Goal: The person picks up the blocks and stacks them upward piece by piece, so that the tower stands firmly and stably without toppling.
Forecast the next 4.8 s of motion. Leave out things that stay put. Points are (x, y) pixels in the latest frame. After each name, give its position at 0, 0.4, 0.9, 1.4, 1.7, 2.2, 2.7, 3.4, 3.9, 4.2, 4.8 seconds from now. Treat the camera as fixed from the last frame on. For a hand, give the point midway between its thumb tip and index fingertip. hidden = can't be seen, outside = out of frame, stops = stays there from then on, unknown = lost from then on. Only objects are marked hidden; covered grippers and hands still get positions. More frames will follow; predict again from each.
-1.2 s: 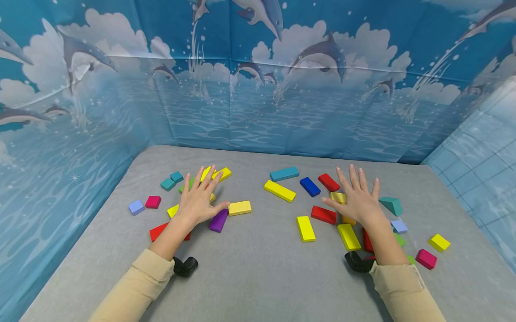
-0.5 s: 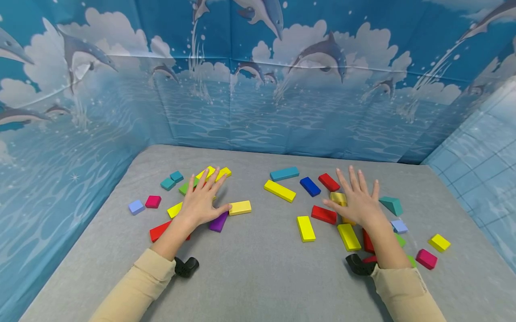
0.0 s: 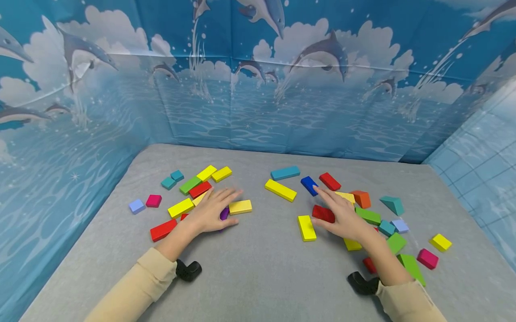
pale yellow block: (240, 207) (242, 209) (245, 212) (249, 219) (251, 223) (248, 226) stops
yellow block: (307, 228) (307, 228) (307, 228) (296, 225) (276, 227) (261, 227) stops
yellow block: (352, 244) (352, 244) (352, 244) (352, 244) (352, 244) (352, 244) (352, 244) (352, 244) (352, 244) (349, 234) (347, 234)
left hand: (247, 206) (249, 211) (253, 214) (258, 222) (261, 226) (257, 229) (254, 229) (245, 222) (229, 220) (228, 219) (234, 219)
right hand: (321, 205) (313, 224) (312, 229) (301, 227) (281, 228) (266, 229) (264, 229) (277, 222) (343, 223) (356, 233) (353, 235)

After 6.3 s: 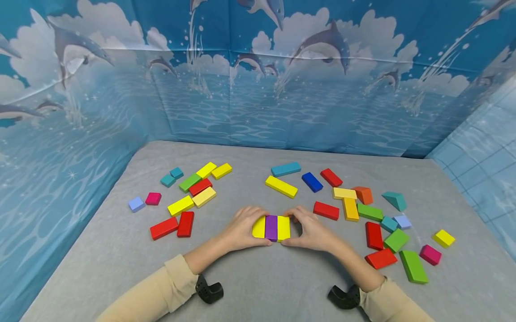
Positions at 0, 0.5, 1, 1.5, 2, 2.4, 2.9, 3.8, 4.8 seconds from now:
red block: (327, 210) (327, 210) (327, 210) (326, 210) (301, 205) (263, 206) (255, 208) stops
left hand: (279, 228) (279, 230) (266, 226) (254, 231) stops
right hand: (290, 229) (289, 231) (320, 210) (339, 212) (312, 207) (276, 206) (267, 205) (275, 202) (356, 211)

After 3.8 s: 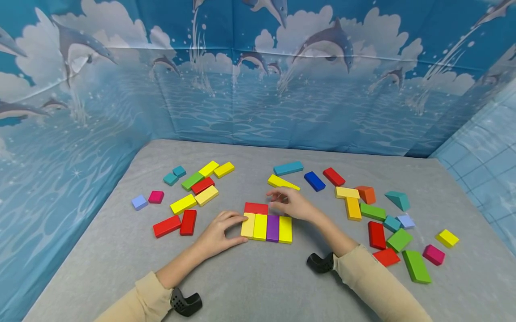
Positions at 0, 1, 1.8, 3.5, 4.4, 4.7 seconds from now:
orange-yellow block: (353, 208) (353, 208) (344, 209) (279, 210) stops
right hand: (278, 201) (359, 210) (352, 212) (288, 209) (364, 213) (385, 236)

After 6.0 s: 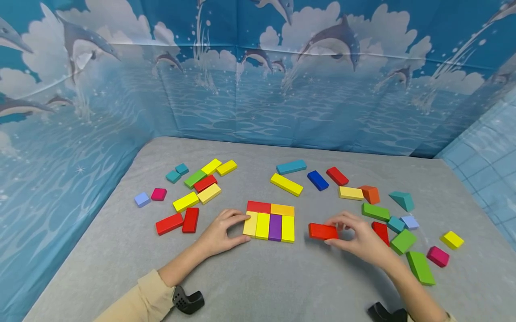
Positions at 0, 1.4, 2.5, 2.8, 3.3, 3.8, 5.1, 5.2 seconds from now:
red block: (323, 232) (254, 242) stops
pale yellow block: (351, 193) (351, 193) (350, 192) (350, 193) (346, 192) (292, 234) (281, 247) (281, 247)
right hand: (333, 235) (266, 246) (362, 194) (362, 194) (357, 196) (303, 236) (291, 250) (291, 248)

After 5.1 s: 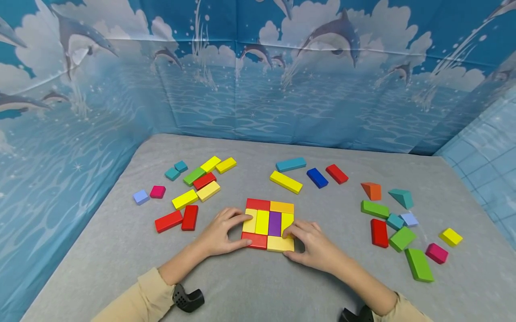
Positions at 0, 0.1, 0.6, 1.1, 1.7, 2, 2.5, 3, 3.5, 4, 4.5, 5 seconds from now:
dark blue block: (317, 178) (317, 178) (317, 178) (317, 179) (308, 179) (273, 208) (257, 220) stops
red block: (337, 174) (337, 174) (337, 174) (337, 174) (337, 174) (337, 174) (337, 174) (337, 174) (337, 174) (332, 177) (303, 191) (283, 222)
right hand: (291, 247) (291, 245) (325, 181) (325, 178) (315, 181) (280, 208) (264, 222) (302, 187) (344, 173) (340, 176) (311, 192) (290, 223)

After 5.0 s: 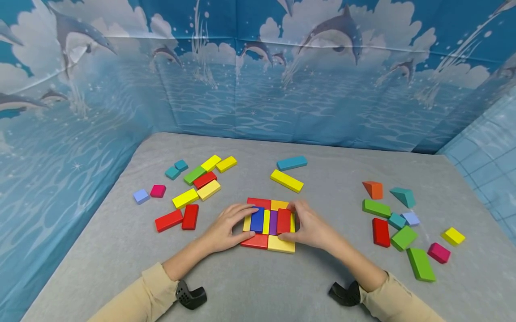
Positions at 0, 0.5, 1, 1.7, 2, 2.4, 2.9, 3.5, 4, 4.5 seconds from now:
long yellow block: (287, 181) (287, 181) (287, 181) (287, 180) (287, 181) (277, 199) (272, 211) stops
right hand: (291, 223) (291, 223) (296, 209) (304, 187) (306, 186) (297, 203) (292, 214) (290, 222) (289, 222) (306, 169)

